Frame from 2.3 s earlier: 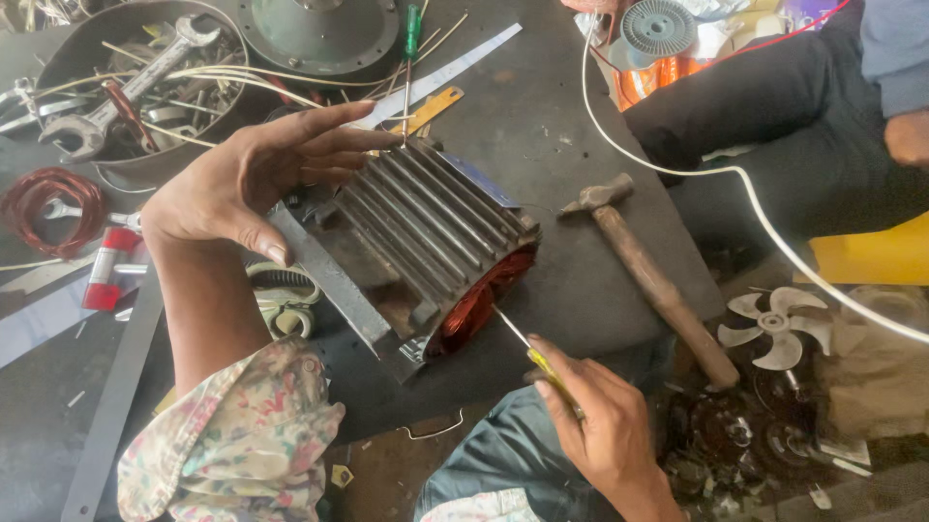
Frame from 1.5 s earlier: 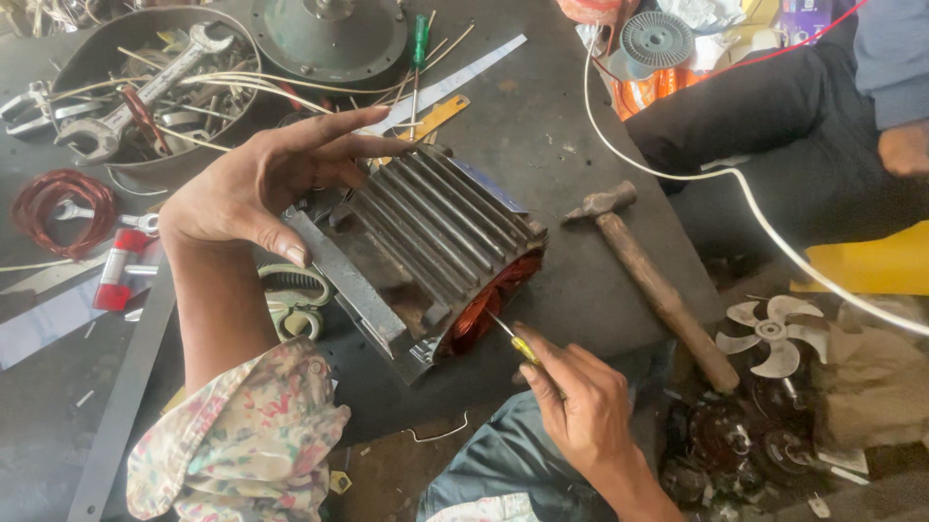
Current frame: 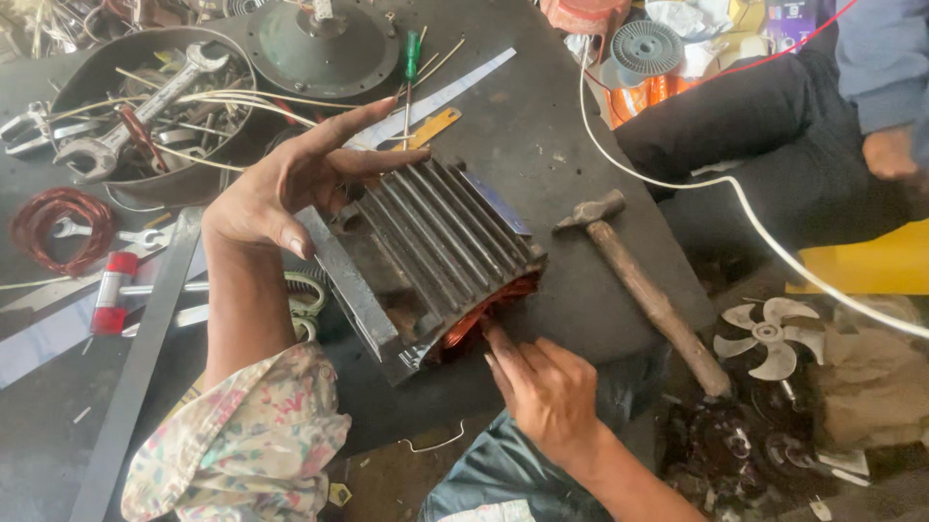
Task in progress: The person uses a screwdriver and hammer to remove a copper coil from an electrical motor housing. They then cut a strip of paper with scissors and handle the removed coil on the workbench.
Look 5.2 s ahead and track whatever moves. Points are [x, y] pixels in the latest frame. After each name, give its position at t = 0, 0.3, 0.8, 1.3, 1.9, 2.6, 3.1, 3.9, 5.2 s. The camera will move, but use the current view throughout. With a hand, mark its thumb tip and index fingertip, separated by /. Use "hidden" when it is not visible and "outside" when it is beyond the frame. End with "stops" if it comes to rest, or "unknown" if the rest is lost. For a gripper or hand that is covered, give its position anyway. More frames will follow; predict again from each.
yellow-handled screwdriver: [499, 348] [497, 344] [497, 345] [500, 349] [499, 347] [549, 395] [501, 366] [492, 360] [487, 359]
left hand: [304, 261]/[390, 101] [290, 255]/[382, 108] [297, 255]/[386, 102] [297, 256]/[388, 106] [292, 254]/[379, 98] [286, 247]/[382, 97] [282, 242]/[377, 97] [291, 249]/[379, 100] [290, 251]/[377, 107]
right hand: [488, 350]/[488, 318] [490, 359]/[491, 320] [491, 366]/[492, 329] [497, 363]/[491, 323] [500, 368]/[499, 329] [545, 415]/[552, 372] [502, 377]/[499, 340] [489, 376]/[489, 340] [485, 376]/[480, 339]

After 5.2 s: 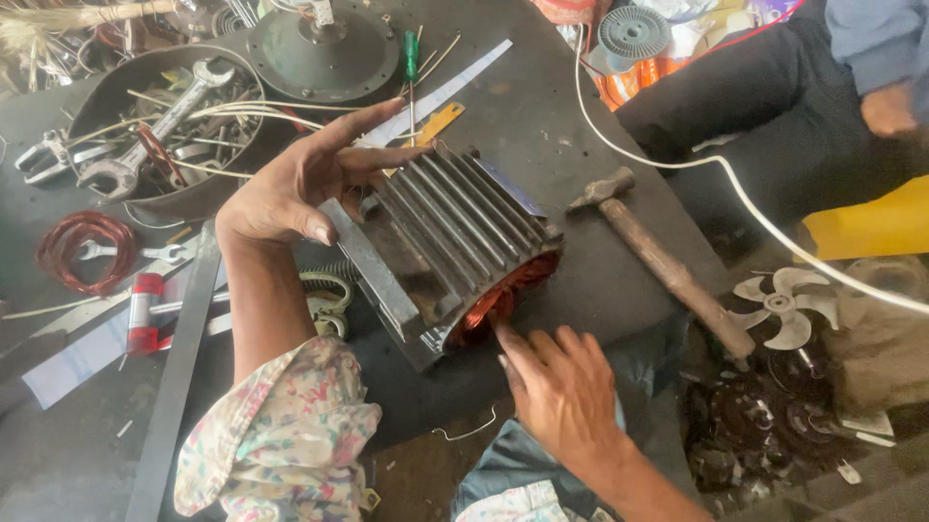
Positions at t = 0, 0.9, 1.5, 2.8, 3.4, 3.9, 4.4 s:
finned motor housing with copper coil: [447, 251] [452, 252] [466, 245] [468, 247] [489, 229] stops
yellow-handled screwdriver: [509, 345] [517, 349] [580, 353] [570, 307] [578, 288] stops
left hand: [322, 246]/[391, 107] [326, 245]/[396, 109] [364, 217]/[421, 84] [392, 186]/[445, 98] [466, 100]/[492, 70] [457, 102]/[492, 69] [464, 101]/[495, 71]
right hand: [509, 362]/[502, 326] [510, 361]/[506, 324] [576, 361]/[575, 327] [571, 309]/[558, 291] [575, 292]/[571, 276] [568, 290]/[574, 267] [566, 293]/[590, 293]

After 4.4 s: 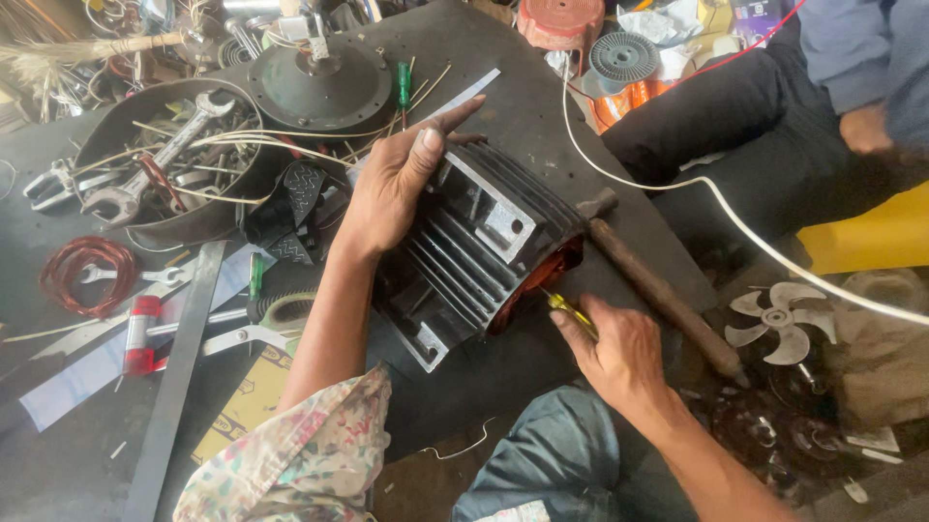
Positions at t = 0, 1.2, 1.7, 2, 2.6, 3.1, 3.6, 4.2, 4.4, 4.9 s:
finned motor housing with copper coil: [476, 246] [475, 245] [473, 246] [473, 248] [470, 252] [464, 254] [454, 272] [446, 262] stops
yellow-handled screwdriver: [562, 306] [566, 306] [567, 306] [562, 309] [560, 311] [556, 311] [554, 330] [540, 394] [518, 379] [505, 357]
left hand: [439, 132]/[473, 101] [422, 124]/[465, 95] [424, 125]/[466, 94] [427, 122]/[469, 93] [414, 139]/[459, 111] [389, 165]/[440, 121] [337, 230]/[405, 165] [356, 227]/[393, 147] [364, 230]/[396, 148] [361, 239]/[391, 149]
right hand: [554, 311]/[579, 310] [563, 324]/[577, 295] [579, 323]/[552, 289] [560, 318]/[557, 291] [566, 324]/[579, 310] [564, 333]/[578, 313] [559, 356]/[576, 330] [544, 419]/[545, 369] [523, 400]/[522, 352] [505, 380]/[502, 342]

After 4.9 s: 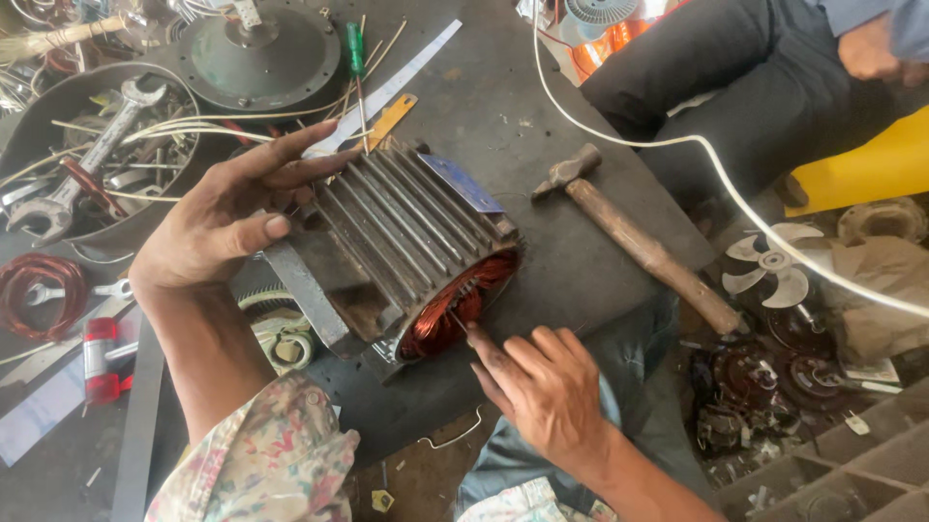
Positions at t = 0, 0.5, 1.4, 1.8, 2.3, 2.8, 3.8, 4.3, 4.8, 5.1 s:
finned motor housing with copper coil: [396, 255] [397, 252] [367, 252] [350, 260] [353, 262] [352, 263] [372, 253] stops
yellow-handled screwdriver: [478, 342] [476, 340] [611, 414] [641, 415] [622, 421] [607, 413] [517, 386] [485, 357] [470, 342] [470, 345]
left hand: [292, 239]/[323, 129] [276, 239]/[320, 124] [257, 232]/[281, 166] [246, 255]/[249, 214] [306, 234]/[306, 206] [307, 220]/[312, 203] [324, 208]/[333, 200] [325, 216]/[331, 205] [327, 207]/[332, 211] [331, 210]/[336, 213]
right hand: [481, 366]/[472, 327] [475, 353]/[471, 319] [614, 431]/[612, 387] [640, 429]/[638, 394] [619, 435]/[615, 397] [606, 426]/[602, 391] [520, 402]/[515, 363] [486, 373]/[481, 338] [467, 354]/[462, 321] [462, 350]/[458, 319]

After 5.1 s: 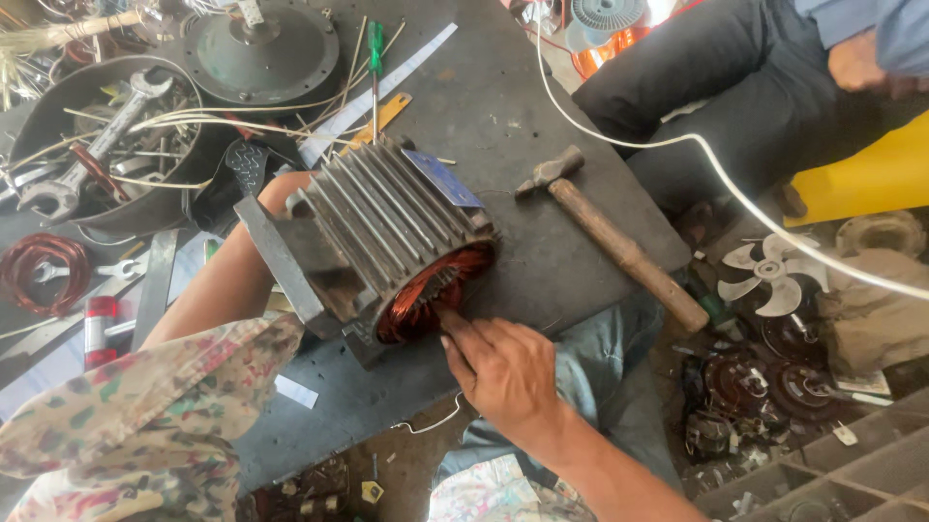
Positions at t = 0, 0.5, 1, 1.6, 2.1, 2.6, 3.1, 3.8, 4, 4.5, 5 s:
finned motor housing with copper coil: [377, 246] [383, 244] [394, 228] [388, 248] [381, 254] [391, 256] [396, 242] [399, 236] [399, 236] [402, 238] [398, 229]
yellow-handled screwdriver: [450, 326] [447, 317] [448, 318] [448, 326] [450, 326] [454, 328] [459, 328] [539, 413] [569, 410] [583, 395] [583, 398]
left hand: [335, 197]/[340, 201] [341, 189]/[347, 194] [353, 185]/[361, 179] [246, 241]/[317, 208] [264, 271]/[310, 224] [279, 269]/[304, 240] [285, 259]/[314, 204] [288, 232]/[311, 194] [288, 230]/[312, 193] [292, 229]/[315, 199] [279, 224]/[315, 212]
right hand: [442, 331]/[440, 301] [449, 329]/[444, 310] [448, 336]/[444, 305] [451, 348]/[452, 311] [455, 353]/[457, 311] [457, 353]/[457, 313] [469, 349]/[456, 313] [544, 431]/[537, 387] [571, 428]/[566, 391] [583, 404]/[578, 382] [583, 408]/[578, 384]

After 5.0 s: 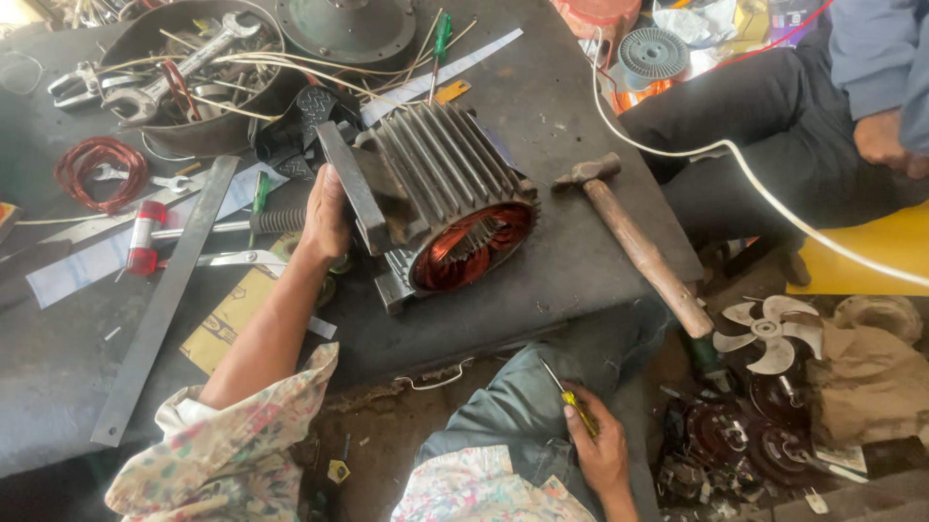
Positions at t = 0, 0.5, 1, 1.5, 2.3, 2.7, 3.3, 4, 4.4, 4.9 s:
left hand: [328, 172]/[359, 172] [319, 169]/[356, 165] [307, 163]/[346, 154] [309, 166]/[343, 153] [311, 167]/[353, 160] [316, 166]/[356, 162] [314, 166]/[358, 162] [316, 165]/[357, 161] [323, 182]/[321, 132] [452, 270]/[356, 220]

